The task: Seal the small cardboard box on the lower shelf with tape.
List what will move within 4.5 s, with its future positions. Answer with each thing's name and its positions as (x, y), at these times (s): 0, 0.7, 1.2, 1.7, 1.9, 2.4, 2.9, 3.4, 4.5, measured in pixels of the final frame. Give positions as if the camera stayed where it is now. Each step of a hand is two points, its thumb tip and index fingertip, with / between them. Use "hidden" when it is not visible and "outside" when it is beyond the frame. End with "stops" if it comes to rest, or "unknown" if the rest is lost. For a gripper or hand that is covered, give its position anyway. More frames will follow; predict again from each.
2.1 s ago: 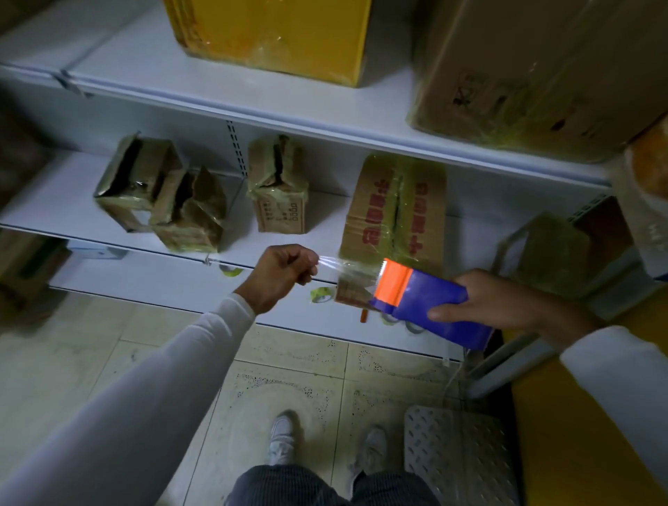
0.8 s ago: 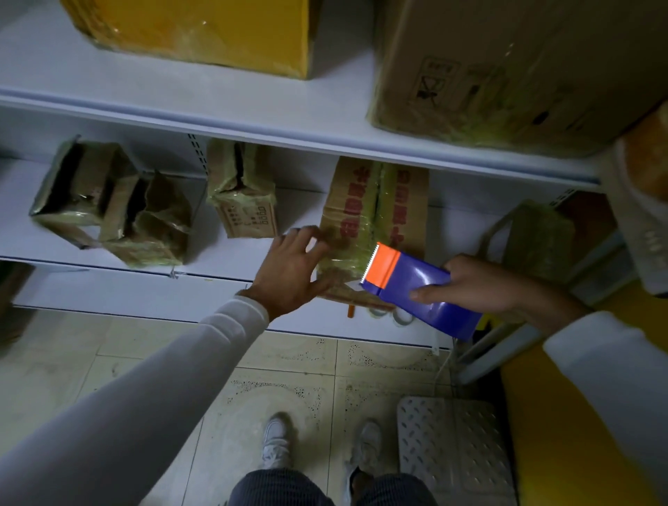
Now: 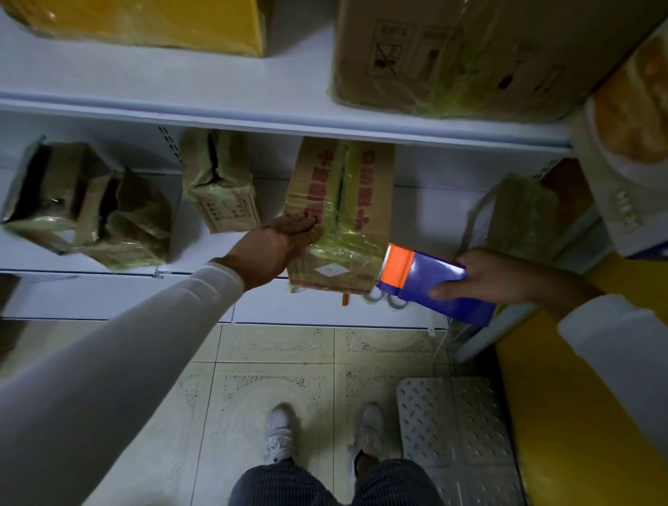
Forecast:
blue and orange tape dispenser: (434, 284) (454, 291) (440, 289) (437, 299) (445, 305) (374, 311) (238, 290) (258, 270) (229, 295)
small cardboard box with printed text: (219, 182) (219, 182) (219, 182) (219, 182) (219, 182) (219, 182) (219, 182) (224, 184) (189, 212)
left hand: (294, 255)/(315, 228) (362, 256)/(375, 226) (364, 258)/(373, 230) (388, 253)/(375, 211) (390, 261)/(384, 215) (320, 269)/(316, 224) (195, 240)/(187, 212) (234, 179)/(211, 146) (172, 254)/(175, 213)
right hand: (427, 291)/(441, 291) (447, 301)/(455, 300) (425, 287)/(441, 283) (427, 298)/(438, 309) (437, 304)/(441, 315) (367, 315)/(369, 322) (226, 295)/(239, 296) (247, 272)/(256, 279) (219, 295)/(224, 308)

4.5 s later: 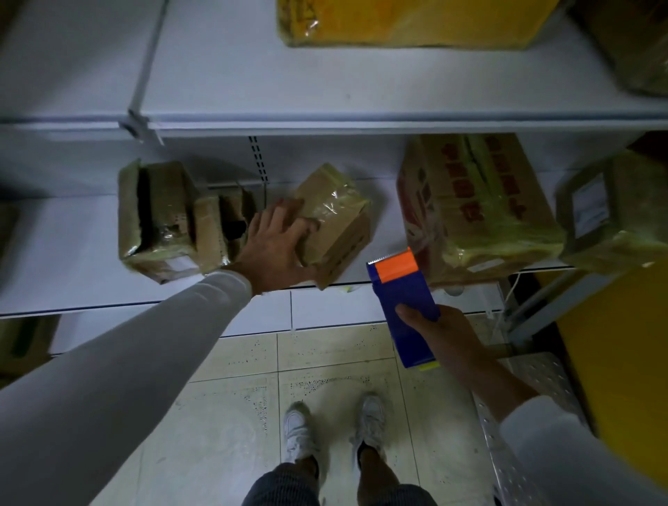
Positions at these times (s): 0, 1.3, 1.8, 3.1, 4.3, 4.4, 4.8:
blue and orange tape dispenser: (406, 307) (394, 307) (369, 297) (395, 222) (395, 241) (396, 243) (386, 263)
small cardboard box with printed text: (327, 223) (302, 243) (301, 236) (301, 236) (309, 236) (308, 234) (305, 240)
left hand: (325, 271)/(312, 227) (295, 269)/(297, 245) (310, 260)/(321, 246) (245, 239)/(246, 245) (285, 232)/(263, 237) (276, 229)/(252, 221) (328, 225)/(325, 204)
right hand: (398, 308)/(400, 321) (383, 312)/(386, 315) (370, 312)/(384, 313) (391, 232)/(401, 230) (388, 248)/(397, 252) (387, 249)/(395, 254) (374, 266)/(377, 269)

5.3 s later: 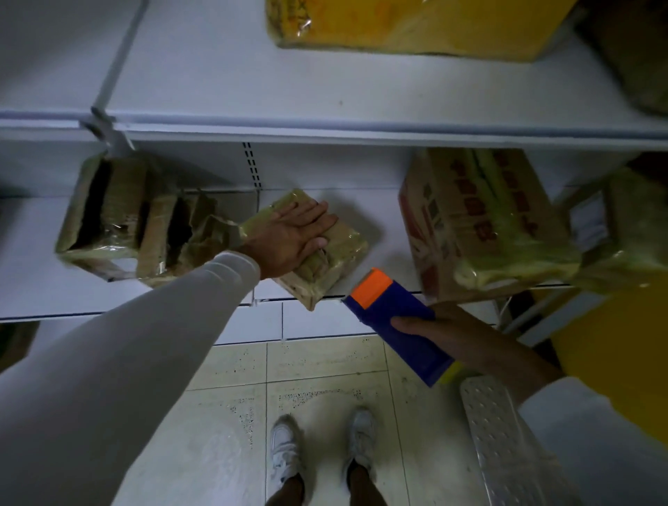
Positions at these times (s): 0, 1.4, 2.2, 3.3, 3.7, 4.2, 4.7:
blue and orange tape dispenser: (400, 326) (386, 349) (369, 314) (414, 255) (402, 250) (393, 254) (390, 257)
small cardboard box with printed text: (308, 248) (319, 232) (316, 228) (316, 228) (316, 228) (316, 228) (316, 220)
left hand: (327, 238)/(332, 215) (336, 270)/(349, 227) (310, 279)/(329, 283) (273, 260)/(282, 265) (282, 253)/(261, 251) (294, 255)/(290, 231) (320, 253)/(324, 215)
right hand: (388, 325)/(397, 337) (379, 349)/(400, 363) (372, 325)/(384, 324) (404, 260)/(428, 262) (389, 256)/(413, 250) (381, 261)/(400, 257) (378, 265)/(395, 264)

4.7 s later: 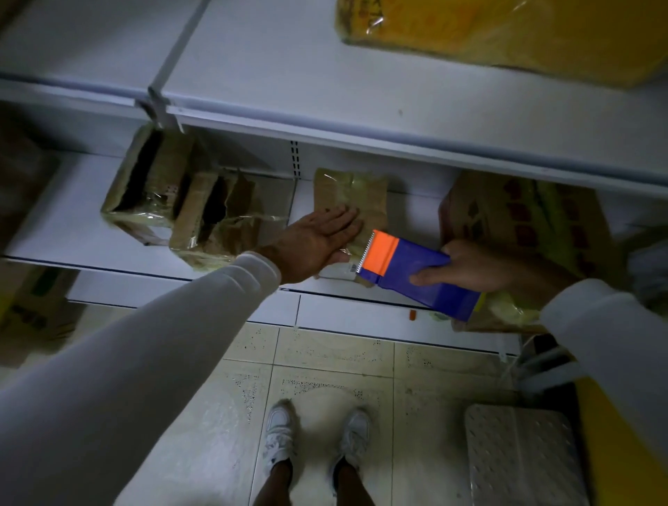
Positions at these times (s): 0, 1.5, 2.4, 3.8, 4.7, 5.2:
blue and orange tape dispenser: (419, 273) (397, 311) (437, 331) (383, 325) (433, 280) (429, 279)
small cardboard box with printed text: (350, 221) (321, 221) (364, 238) (351, 229) stops
left hand: (347, 255)/(358, 217) (357, 256)/(342, 216) (369, 238)/(355, 217) (327, 280)/(344, 287) (301, 249)/(311, 252) (322, 246)/(329, 226)
right hand: (405, 279)/(423, 281) (383, 302)/(405, 318) (424, 327)/(432, 338) (383, 336)/(399, 340) (426, 281)/(449, 290) (418, 283)/(433, 286)

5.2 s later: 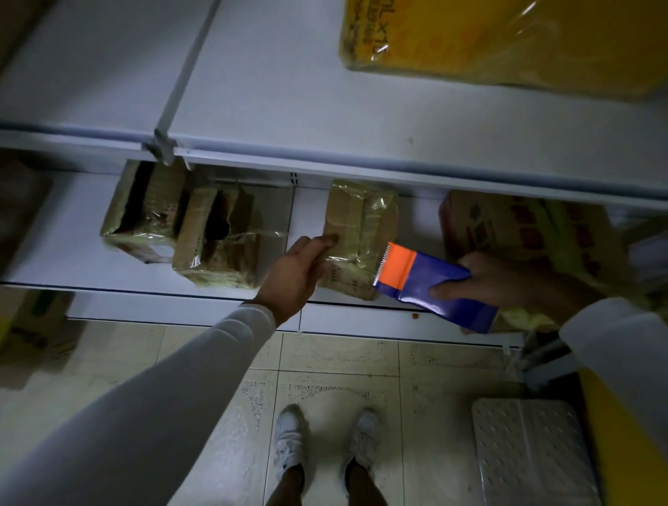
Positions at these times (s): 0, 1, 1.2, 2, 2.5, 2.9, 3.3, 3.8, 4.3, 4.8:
blue and orange tape dispenser: (435, 287) (465, 319) (461, 318) (439, 338) (446, 340) (462, 343) (380, 371) (271, 354) (296, 355) (325, 370)
large cardboard box with red lettering: (532, 254) (544, 255) stops
small cardboard box with printed text: (359, 238) (357, 238) (355, 238) (356, 232) (358, 231) (403, 244) stops
small cardboard box with torn flap: (217, 236) (217, 236) (217, 236) (217, 236) (217, 236) (217, 236) (217, 236) (216, 235) (225, 231) (268, 254)
left hand: (327, 258)/(332, 237) (369, 259)/(377, 238) (370, 256)/(379, 236) (390, 268)/(388, 225) (402, 269)/(397, 218) (373, 291)/(357, 234) (263, 308)/(244, 269) (200, 294)/(193, 256) (225, 246)/(226, 240) (247, 283)/(255, 252)
right hand: (426, 291)/(440, 292) (450, 322)/(456, 318) (441, 316)/(456, 323) (424, 330)/(436, 345) (430, 334)/(443, 348) (449, 340)/(473, 358) (368, 363)/(393, 389) (254, 347)/(283, 368) (288, 348)/(309, 374) (314, 366)/(332, 390)

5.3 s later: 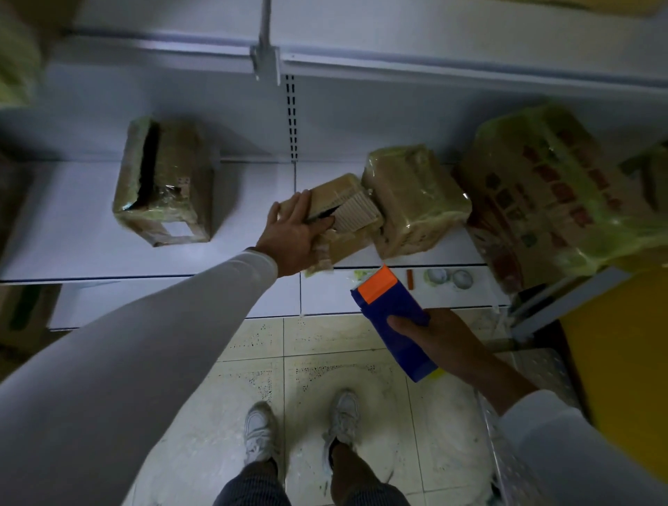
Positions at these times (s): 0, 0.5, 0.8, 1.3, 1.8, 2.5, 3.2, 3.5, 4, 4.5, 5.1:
blue and orange tape dispenser: (397, 322) (405, 306) (364, 300) (356, 302) (313, 291) (380, 209) (369, 224) (366, 234) (359, 253) (394, 269) (364, 303)
small cardboard box with torn flap: (333, 221) (321, 224) (280, 228) (276, 230) (268, 228) stops
small open cardboard box with white label: (165, 182) (165, 182) (165, 182) (165, 182) (165, 182) (165, 182) (165, 182) (147, 180) (156, 178) stops
left hand: (321, 252)/(332, 213) (297, 238)/(317, 207) (257, 246)/(271, 209) (254, 243)/(260, 203) (255, 268)/(269, 275) (186, 207)/(198, 216) (228, 232)/(235, 240) (229, 212)/(233, 228) (300, 220)/(296, 194) (299, 220)/(299, 193) (329, 217)/(309, 195)
right hand: (387, 319)/(402, 339) (399, 304)/(414, 325) (355, 298)/(373, 317) (344, 299)/(364, 319) (313, 301)/(329, 303) (375, 215)/(393, 215) (359, 236)/(374, 232) (354, 241)/(371, 242) (347, 256)/(358, 262) (377, 269)/(388, 275) (352, 294)/(379, 306)

